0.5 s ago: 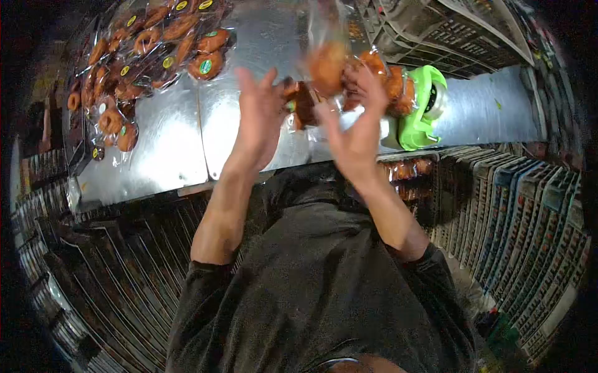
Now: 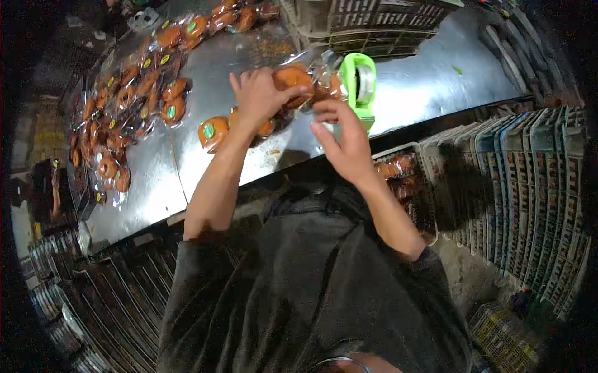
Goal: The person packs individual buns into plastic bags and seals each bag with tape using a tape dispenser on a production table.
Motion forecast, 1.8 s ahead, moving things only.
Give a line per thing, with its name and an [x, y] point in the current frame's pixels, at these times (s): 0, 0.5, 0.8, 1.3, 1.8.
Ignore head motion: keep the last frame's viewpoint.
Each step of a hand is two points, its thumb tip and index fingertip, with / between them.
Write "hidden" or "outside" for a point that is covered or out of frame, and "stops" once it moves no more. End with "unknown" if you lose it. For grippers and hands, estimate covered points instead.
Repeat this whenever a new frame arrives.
bun in clear plastic bag: [293, 84] [346, 145] [339, 151] [288, 152] [219, 135]
left hand: [297, 90]/[270, 76] [329, 113]/[324, 105] [269, 115]/[285, 111] [261, 102]/[264, 104] [198, 110]/[208, 113]
right hand: [314, 128]/[321, 106] [366, 122]/[360, 122] [386, 109]/[365, 114] [331, 100]/[322, 102] [215, 132]/[209, 103]

